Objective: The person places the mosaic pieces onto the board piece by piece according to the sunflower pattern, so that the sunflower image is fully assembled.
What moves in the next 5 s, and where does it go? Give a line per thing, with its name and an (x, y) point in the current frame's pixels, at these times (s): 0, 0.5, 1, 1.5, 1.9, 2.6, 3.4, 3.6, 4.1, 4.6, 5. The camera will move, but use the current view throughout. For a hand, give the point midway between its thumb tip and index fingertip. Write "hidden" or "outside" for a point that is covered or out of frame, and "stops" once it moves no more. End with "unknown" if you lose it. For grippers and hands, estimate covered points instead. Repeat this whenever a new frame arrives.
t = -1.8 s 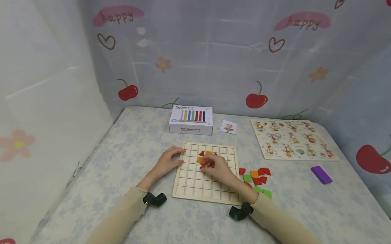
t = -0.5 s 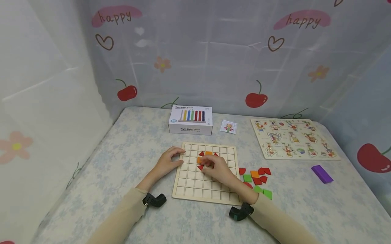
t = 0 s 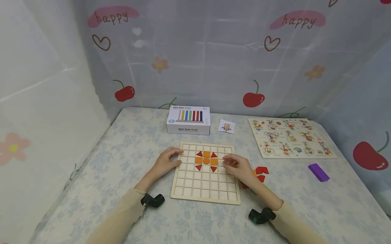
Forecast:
orange square tile: (252, 173) (252, 173) (252, 173) (248, 171) (221, 166) (206, 168) stops
green square tile: (245, 177) (245, 177) (245, 177) (245, 177) (245, 177) (245, 177) (245, 177) (245, 177) (245, 177) (241, 173) (216, 174)
right hand: (224, 162) (254, 168) (255, 169) (250, 168) (223, 165) (207, 167) (232, 165) (242, 169) (246, 175) (242, 172) (217, 173)

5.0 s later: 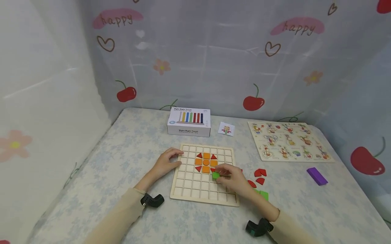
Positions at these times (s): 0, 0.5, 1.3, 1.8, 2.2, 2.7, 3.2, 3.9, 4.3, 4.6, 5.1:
green square tile: (216, 176) (207, 177) stops
green square tile: (264, 195) (264, 195) (264, 195) (264, 195) (264, 194) (264, 193) (242, 188) (206, 185) stops
right hand: (216, 174) (207, 175) (223, 173) (255, 179) (261, 189) (264, 188) (243, 184) (206, 183) (206, 184) (206, 184) (217, 180)

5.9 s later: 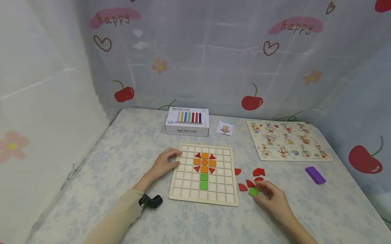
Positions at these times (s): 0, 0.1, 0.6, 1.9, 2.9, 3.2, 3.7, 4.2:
green square tile: (254, 192) (253, 192) (251, 191) (203, 194) stops
red quarter-circle tile: (238, 171) (238, 171) (238, 171) (238, 171) (238, 171) (238, 172) (235, 171) (214, 185)
right hand: (255, 189) (255, 190) (252, 188) (206, 194) (238, 168) (237, 169) (233, 169) (211, 185)

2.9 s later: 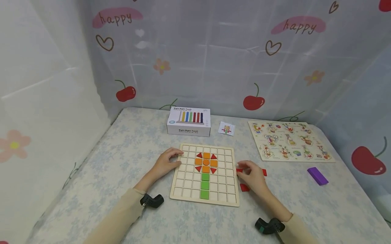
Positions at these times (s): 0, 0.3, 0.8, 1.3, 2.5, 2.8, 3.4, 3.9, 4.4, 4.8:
red quarter-circle tile: (239, 171) (240, 172) (237, 171) (215, 185) stops
red quarter-circle tile: (265, 172) (265, 172) (265, 172) (265, 172) (265, 172) (263, 173) (259, 174) (263, 175) (263, 175) (253, 173)
right hand: (239, 168) (238, 170) (235, 169) (212, 185) (263, 169) (265, 169) (260, 171) (263, 172) (262, 172) (251, 170)

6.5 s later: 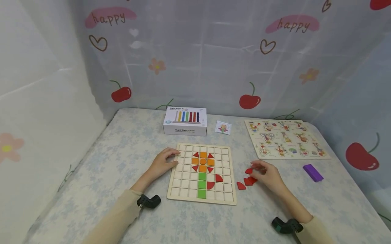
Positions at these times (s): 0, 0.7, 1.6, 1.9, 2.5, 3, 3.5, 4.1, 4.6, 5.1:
red quarter-circle tile: (249, 171) (226, 172) (211, 178) stops
red quarter-circle tile: (252, 180) (252, 180) (252, 180) (252, 180) (252, 180) (253, 179) (253, 179) (235, 173) (196, 172) (187, 175)
right hand: (252, 168) (228, 169) (212, 175) (215, 172) (251, 173) (252, 178) (253, 177) (235, 170) (197, 170) (187, 173)

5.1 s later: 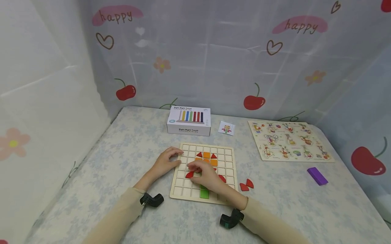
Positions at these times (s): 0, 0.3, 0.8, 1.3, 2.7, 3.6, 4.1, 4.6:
red quarter-circle tile: (249, 184) (249, 184) (249, 184) hidden (249, 178) (198, 174) stops
right hand: (190, 172) (189, 172) (191, 172) (220, 170) (247, 177) (196, 173) (197, 172) (231, 174)

